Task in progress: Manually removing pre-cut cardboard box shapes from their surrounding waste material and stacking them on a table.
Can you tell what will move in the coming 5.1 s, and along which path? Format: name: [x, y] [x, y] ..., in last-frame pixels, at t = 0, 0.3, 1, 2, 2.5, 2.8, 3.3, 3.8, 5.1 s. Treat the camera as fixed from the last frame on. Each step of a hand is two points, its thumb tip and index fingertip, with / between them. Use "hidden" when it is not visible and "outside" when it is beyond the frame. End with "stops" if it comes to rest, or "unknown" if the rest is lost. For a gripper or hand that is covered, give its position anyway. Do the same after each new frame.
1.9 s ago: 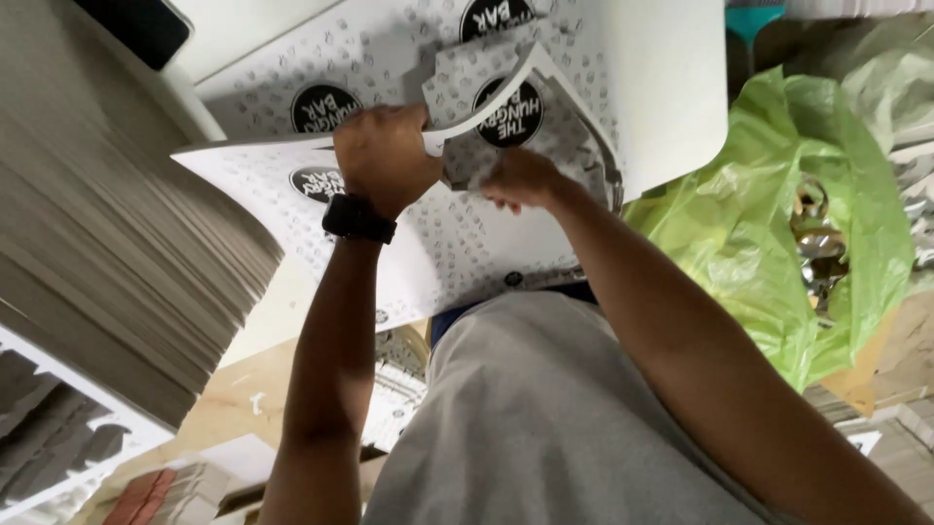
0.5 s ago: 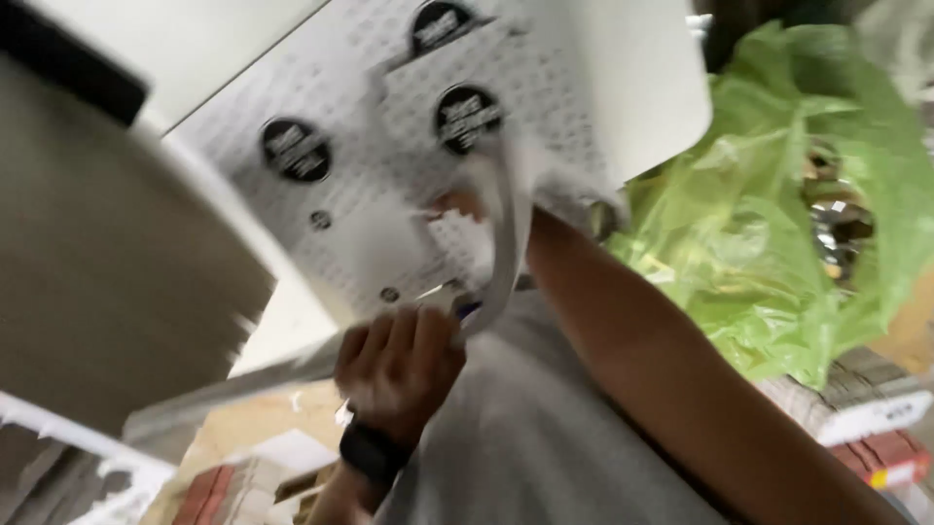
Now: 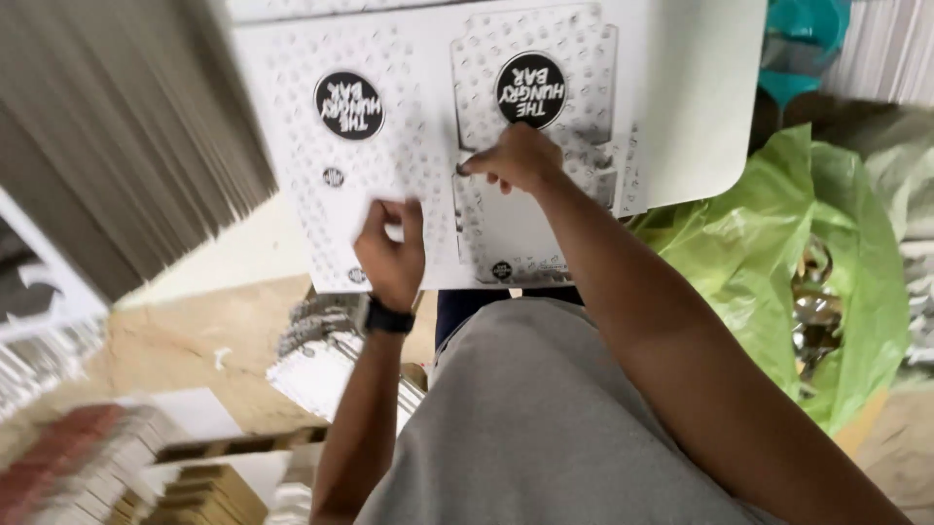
white cardboard waste frame: [442, 146] [465, 149] [483, 152] [494, 150] [489, 140] [490, 150] [483, 146] [460, 214] [446, 297]
printed Hungry Bar box blanks: [533, 146] [556, 130] [588, 102] [605, 93] [595, 96] [600, 102] [594, 88] [585, 84] [376, 425]
printed Hungry Bar box blanks: [358, 163] [374, 168] [400, 188] [409, 191] [402, 173] [406, 175] [397, 161] [379, 242] [366, 365]
left hand: [421, 203]/[412, 216] [425, 261]/[433, 264] [474, 269]/[459, 263] [529, 267]/[512, 263] [524, 262]/[514, 269] [472, 259]/[486, 270] [463, 260]/[482, 263] [539, 246]/[535, 241] outside
right hand: [468, 167]/[490, 180] [491, 170]/[509, 188] [501, 241]/[518, 240] [516, 263]/[539, 257] [511, 263]/[536, 262] [516, 267]/[538, 264] [514, 255]/[548, 252] [525, 320]/[497, 302] [407, 513]/[352, 517]

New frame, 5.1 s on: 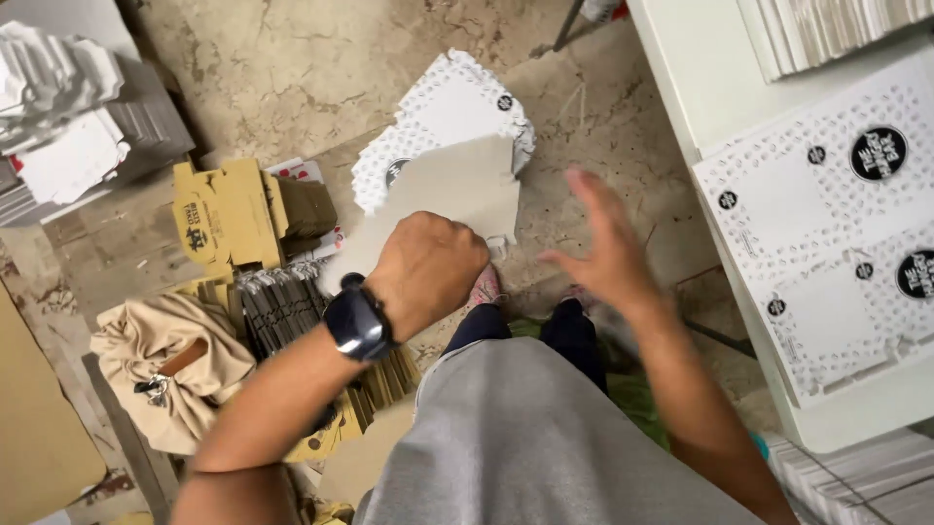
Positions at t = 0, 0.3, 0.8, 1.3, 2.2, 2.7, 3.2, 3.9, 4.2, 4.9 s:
white cardboard waste frame: [832, 248] [832, 248] [832, 248] [910, 226] outside outside outside outside outside outside
printed Hungry Bar box blanks: [445, 190] [370, 176] [481, 120] stops
printed Hungry Bar box blanks: [817, 178] [817, 178] [817, 178] [917, 161] outside outside outside outside outside outside
left hand: [457, 264]/[449, 275] [429, 195]/[457, 165] [518, 279]/[521, 275] [723, 235]/[692, 238] [766, 228]/[741, 224] [726, 162]/[700, 145] [775, 150]/[744, 148] [782, 146]/[760, 142] [782, 151]/[762, 147] [716, 181]/[698, 177]
right hand: [545, 251]/[574, 181] [482, 219]/[483, 203] [538, 260]/[555, 254] [765, 298]/[778, 292] [722, 239]/[778, 178] [746, 222]/[794, 176] [785, 177]/[762, 194] [757, 154]/[750, 172] [752, 164]/[748, 175] [747, 171]/[751, 187]

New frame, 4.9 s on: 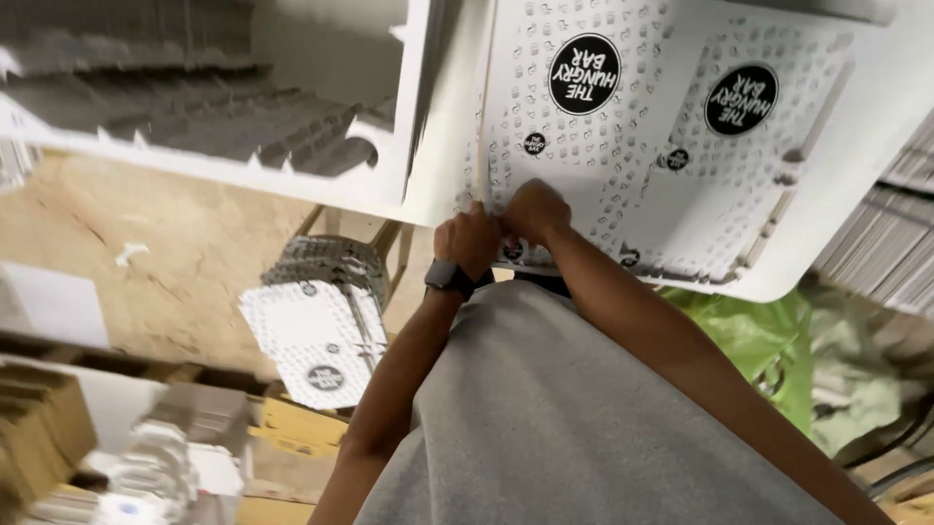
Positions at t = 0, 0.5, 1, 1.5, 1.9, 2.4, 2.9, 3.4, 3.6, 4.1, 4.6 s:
white cardboard waste frame: [649, 153] [655, 162] [640, 178] [647, 167] [653, 156] [655, 159] [675, 150] [645, 155] [635, 158] [628, 164] [626, 162]
left hand: [493, 220]/[480, 223] [511, 252]/[497, 253] [510, 257]/[492, 257] [508, 256]/[489, 257] [500, 227]/[491, 238] [520, 248]/[512, 261] [499, 238]/[464, 242] [587, 266]/[635, 188] [581, 269]/[632, 188] [590, 275]/[627, 182] [585, 261]/[628, 185]
right hand: [496, 226]/[510, 238] [501, 261]/[529, 273] [504, 257]/[524, 263] [495, 251]/[525, 260] [495, 253]/[529, 246] [513, 240]/[529, 245] [570, 220]/[566, 238] [615, 268]/[582, 284] [618, 269]/[571, 267] [612, 264]/[585, 273] [602, 256]/[584, 270]

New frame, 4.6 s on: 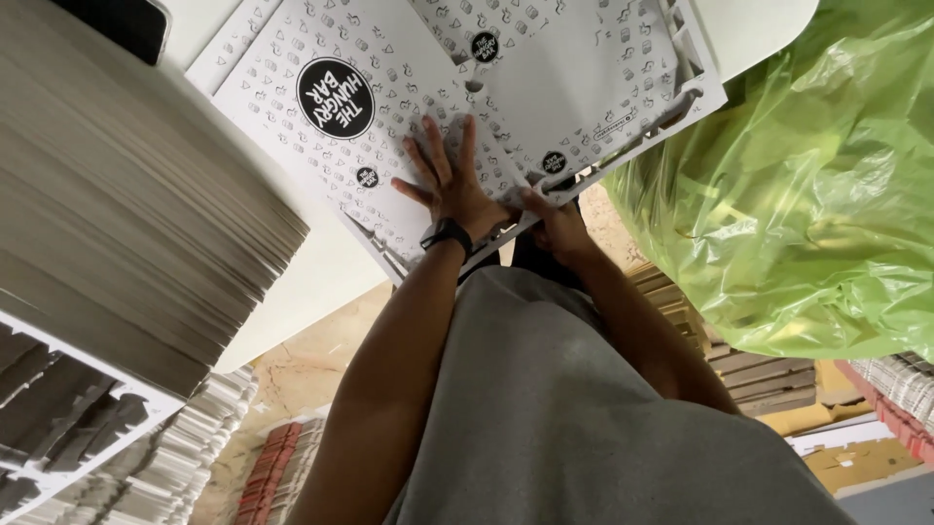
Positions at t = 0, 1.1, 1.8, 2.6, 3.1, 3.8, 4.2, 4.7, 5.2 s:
white cardboard waste frame: [461, 88] [450, 84] [441, 118] [423, 104] [433, 105] [423, 115] [424, 113] [421, 98] [395, 114]
printed Hungry Bar box blanks: [391, 153] [395, 143] [423, 171] [418, 166] [417, 175] [433, 173] [413, 187] [417, 173] [408, 175]
left hand: [507, 210]/[467, 117] [338, 165]/[303, 156] [289, 149]/[311, 150] [308, 155]/[334, 174] [338, 153]/[331, 156] [338, 187]/[340, 164] [318, 187]/[341, 170] [304, 172]/[355, 203] [349, 202]/[368, 218]
right hand: [524, 186]/[527, 208] [544, 219]/[549, 236] [345, 162]/[378, 167] [365, 138]/[385, 150] [333, 144]/[369, 165] [392, 186]/[422, 190] [386, 211]/[410, 207] [394, 206]/[418, 200] [402, 188]/[416, 190]

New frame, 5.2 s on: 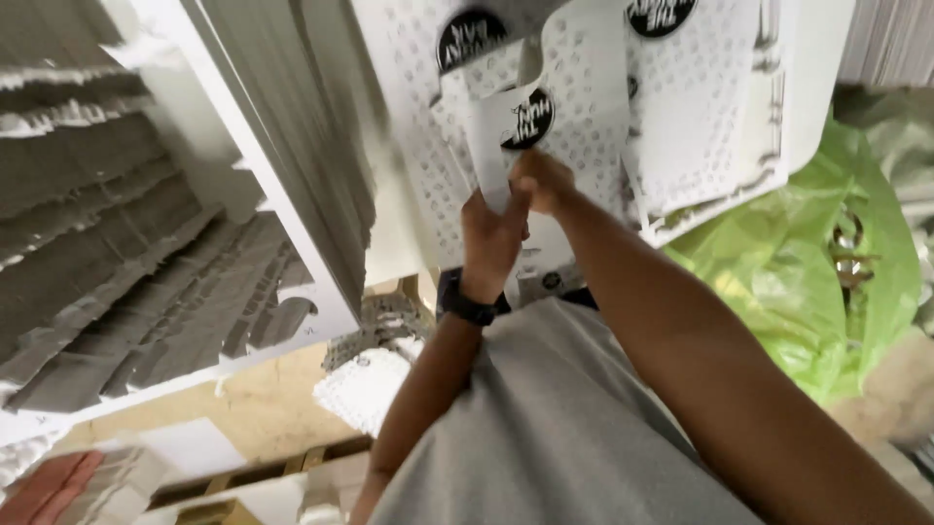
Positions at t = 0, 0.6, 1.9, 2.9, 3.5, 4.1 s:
white cardboard waste frame: [613, 117] [642, 117] [636, 125] [679, 147] [634, 124] [628, 117]
printed Hungry Bar box blanks: [537, 175] [565, 175] [548, 177] stops
left hand: [512, 178]/[515, 199] [507, 145]/[486, 118] [572, 101]/[492, 82] [614, 147]/[538, 114] [520, 205]/[504, 189] [481, 201]/[480, 164]
right hand: [502, 186]/[511, 192] [590, 65]/[617, 47] [604, 113]/[618, 107] [742, 93]/[708, 145] outside/[599, 60] [761, 87]/[779, 16]

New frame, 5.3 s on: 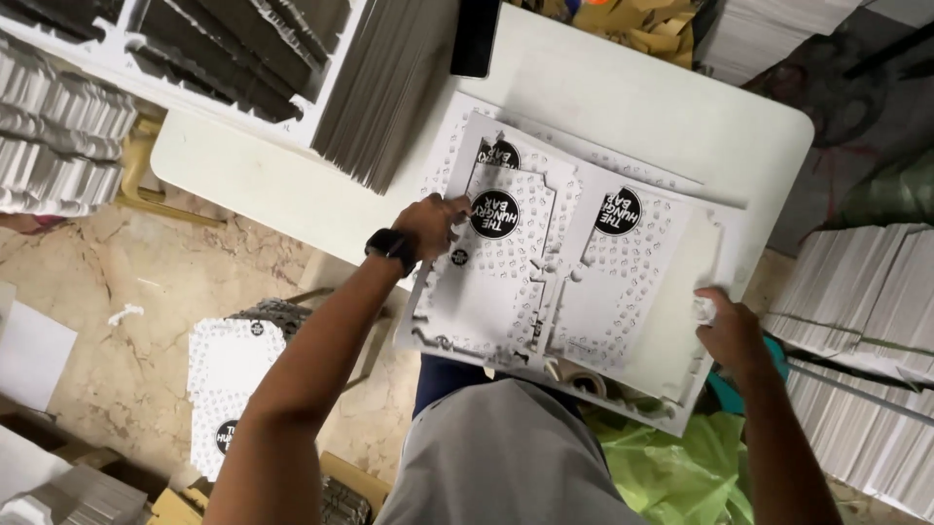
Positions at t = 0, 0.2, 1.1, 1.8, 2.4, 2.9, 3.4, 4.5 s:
left hand: [440, 240]/[474, 214] [455, 241]/[462, 224] [446, 259]/[458, 233] [443, 260]/[458, 225] [450, 237]/[469, 207] [444, 249]/[467, 221] [453, 241]/[467, 215] [449, 258]/[461, 231]
right hand: [705, 329]/[697, 293] [695, 329]/[690, 297] [688, 331]/[686, 301] [686, 332]/[685, 303] [686, 331]/[687, 303] [685, 334]/[685, 305] [682, 329]/[682, 300] [681, 338]/[680, 306]

